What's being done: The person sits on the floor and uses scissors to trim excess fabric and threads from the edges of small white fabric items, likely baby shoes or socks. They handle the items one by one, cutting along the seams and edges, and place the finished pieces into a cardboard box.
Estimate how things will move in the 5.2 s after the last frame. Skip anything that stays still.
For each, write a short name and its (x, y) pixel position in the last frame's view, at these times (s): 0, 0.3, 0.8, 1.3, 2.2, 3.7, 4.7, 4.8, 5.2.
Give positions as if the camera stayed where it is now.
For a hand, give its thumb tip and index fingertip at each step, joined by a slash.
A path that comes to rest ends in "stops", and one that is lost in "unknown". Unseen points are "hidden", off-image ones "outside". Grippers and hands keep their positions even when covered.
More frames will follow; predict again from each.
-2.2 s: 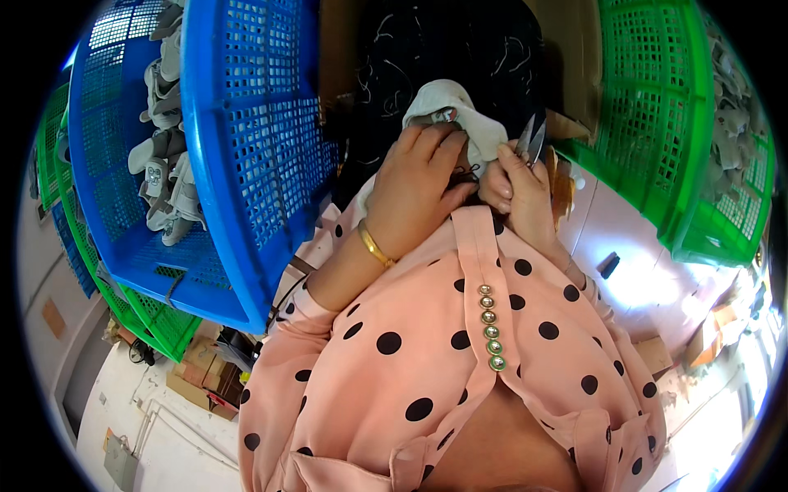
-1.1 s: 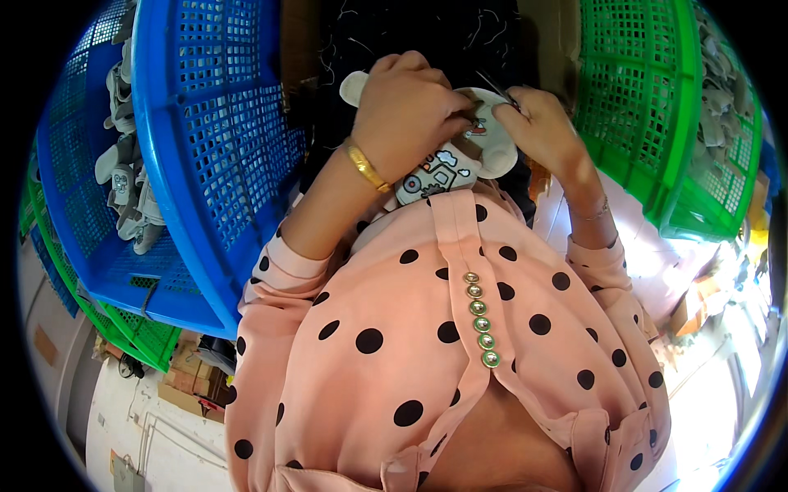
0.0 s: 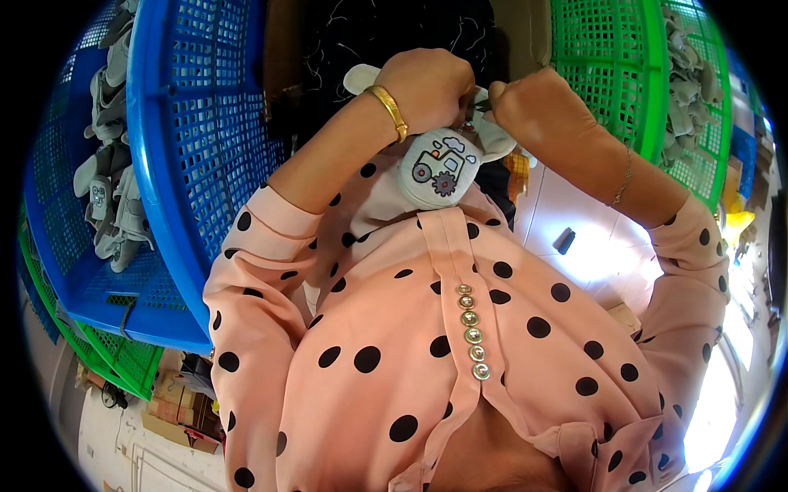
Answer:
metal thread snips: (485, 101) (482, 103) (478, 105) (519, 123) (488, 128) (491, 139) (477, 135) stops
small white fabric shoe upper: (446, 150) (447, 151) (445, 153) (453, 121) (432, 107) stops
left hand: (451, 113)/(453, 108) (451, 113)/(453, 108) (449, 116)/(448, 112) (434, 91)/(433, 83) (437, 154)/(434, 132) (438, 165)/(453, 144) stops
right hand: (525, 117)/(520, 111) (521, 115)/(515, 106) (524, 129)/(514, 122) (489, 129)/(505, 140) (468, 129)/(471, 133) (483, 154)/(525, 159) (472, 150)/(509, 152) stops

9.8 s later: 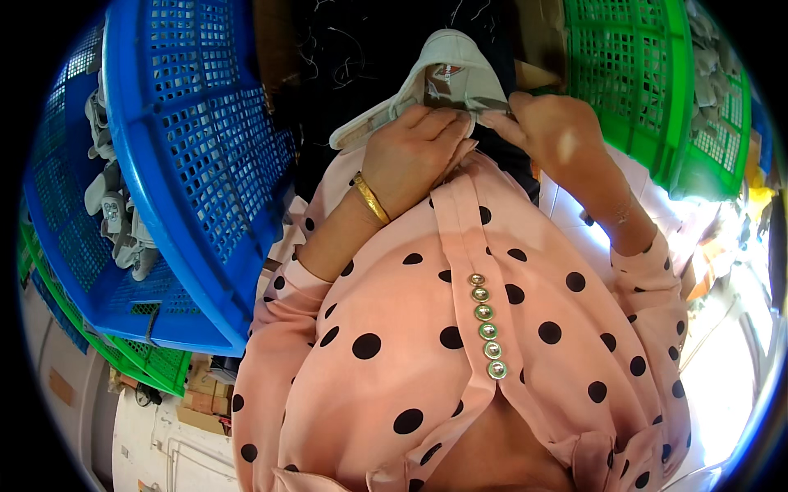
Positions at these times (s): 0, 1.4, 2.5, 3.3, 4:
metal thread snips: (495, 107) (640, 69) (666, 68) (527, 56) (495, 106)
small white fabric shoe upper: hidden hidden (107, 186) (461, 88) (458, 103)
left hand: (465, 138)/(470, 115) (82, 250)/(79, 225) (185, 307)/(191, 319) outside/(639, 491) (436, 53)/(429, 45)
right hand: (492, 123)/(526, 129) (663, 21)/(635, 1) (546, 52)/outside (497, 66)/(515, 98) (461, 110)/(460, 125)

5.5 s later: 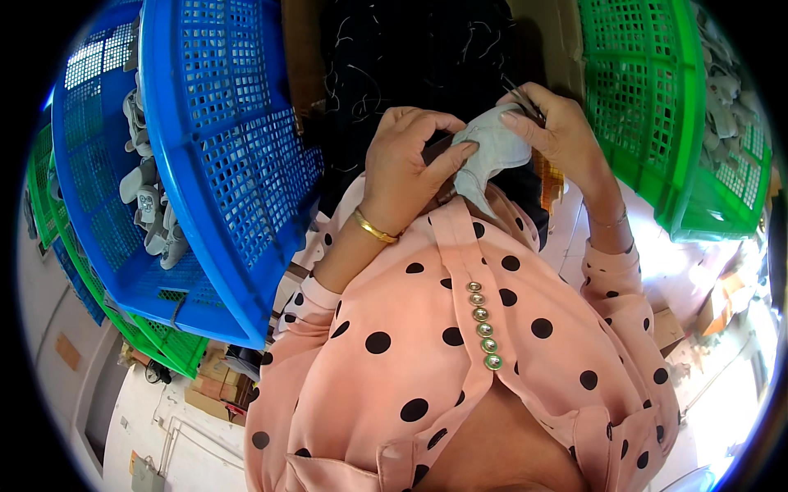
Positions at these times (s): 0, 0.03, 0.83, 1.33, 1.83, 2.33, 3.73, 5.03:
metal thread snips: (527, 105) (527, 105) (526, 112) (524, 113) (518, 120) (521, 118) (502, 124) (482, 132)
small white fabric shoe upper: (488, 148) (488, 148) (483, 159) (481, 159) (472, 161) (471, 159) (466, 163) (461, 174)
left hand: (470, 147)/(460, 127) (471, 148)/(462, 130) (469, 138)/(465, 133) (469, 126)/(459, 126) (446, 164)/(447, 150) (435, 94)/(451, 105) (430, 95)/(436, 89) (438, 175)/(448, 160)
right hand: (501, 121)/(510, 109) (499, 121)/(511, 112) (496, 125)/(515, 119) (496, 126)/(514, 115) (490, 133)/(505, 119) (495, 129)/(511, 114) (497, 139)/(531, 139) (472, 148)/(516, 141)

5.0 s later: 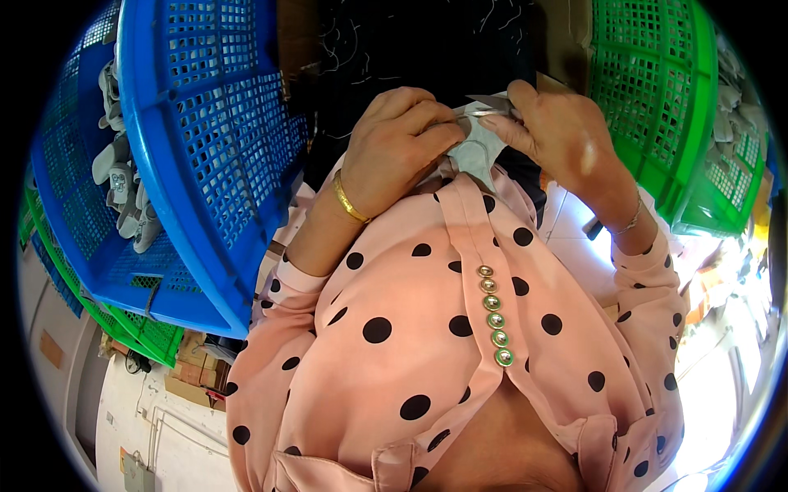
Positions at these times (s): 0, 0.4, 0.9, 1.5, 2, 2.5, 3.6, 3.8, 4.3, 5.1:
metal thread snips: (496, 106) (496, 107) (492, 104) (485, 107) (479, 124) (464, 131) (460, 132) (467, 110) (467, 116) (509, 186)
small white fabric shoe upper: (470, 148) (460, 141) (468, 149) (462, 148) (457, 151) (459, 151) (457, 155) (456, 149) (458, 148) (483, 137)
left hand: (445, 147)/(458, 132) (420, 116)/(419, 106) (448, 147)/(458, 135) (432, 158)/(434, 144) (437, 152)/(438, 142) (440, 144)/(437, 133) (445, 143)/(441, 133) (442, 134)/(436, 124) (440, 129)/(434, 120) (433, 162)/(487, 143)
right hand: (486, 121)/(530, 119) (485, 123)/(526, 117) (483, 121)/(524, 110) (473, 124)/(516, 115) (480, 139)/(523, 130) (469, 136)/(514, 109) (469, 146)/(504, 120) (474, 126)/(510, 113) (483, 124)/(508, 116) (486, 199)/(489, 179)

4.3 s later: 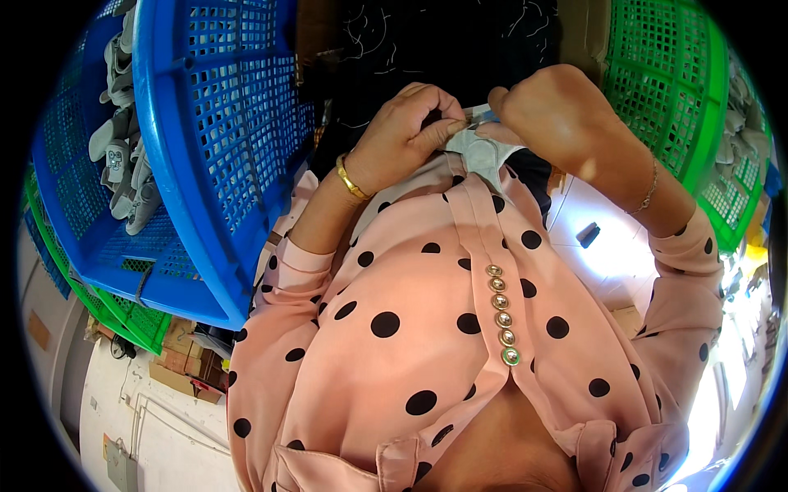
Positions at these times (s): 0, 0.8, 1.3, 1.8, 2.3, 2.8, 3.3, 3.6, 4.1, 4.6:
metal thread snips: (486, 117) (522, 189) (629, 101) (516, 101) (474, 108) (473, 111) (473, 114) (510, 67) (519, 95) (522, 95)
small white fabric shoe upper: (475, 148) (502, 139) (523, 112) (451, 141) (439, 144) (439, 148) (442, 150) (463, 146) (482, 137) (482, 136)
left hand: (459, 127)/(454, 118) (450, 160)/(508, 146) (515, 122)/(527, 84) (437, 86)/(448, 105) (434, 91)/(441, 92) (435, 91)/(442, 92) (439, 93)/(445, 95) (456, 104)/(462, 108) (473, 116)/(470, 118) (467, 116)/(465, 100)
right hand: (502, 126)/(526, 121) (499, 201)/(502, 181) (589, 104)/(608, 105) (497, 118)/(531, 105) (467, 124)/(512, 119) (466, 125)/(513, 120) (468, 130)/(511, 125) (495, 78)/(493, 87) (491, 91)/(485, 101) (491, 94)/(497, 97)

